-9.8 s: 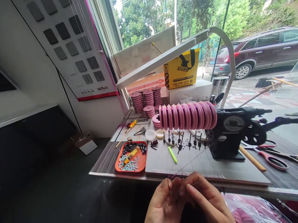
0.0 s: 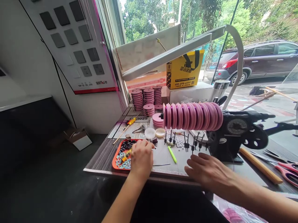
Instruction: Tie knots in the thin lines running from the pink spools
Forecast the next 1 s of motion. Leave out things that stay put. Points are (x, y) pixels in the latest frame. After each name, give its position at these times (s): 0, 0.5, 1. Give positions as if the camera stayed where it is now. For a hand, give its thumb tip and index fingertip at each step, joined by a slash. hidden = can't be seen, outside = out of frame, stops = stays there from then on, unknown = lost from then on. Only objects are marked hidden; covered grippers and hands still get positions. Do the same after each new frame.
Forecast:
left hand: (152, 151)/(156, 150) (153, 147)/(154, 148) (149, 145)/(150, 147)
right hand: (191, 168)/(192, 177) (199, 213)/(191, 211) (181, 207)/(194, 218)

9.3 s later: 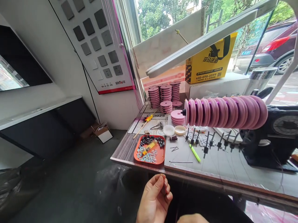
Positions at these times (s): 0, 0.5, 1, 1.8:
left hand: (164, 178)/(163, 178) (164, 180)/(163, 177) (166, 181)/(164, 178) (139, 186)/(139, 185)

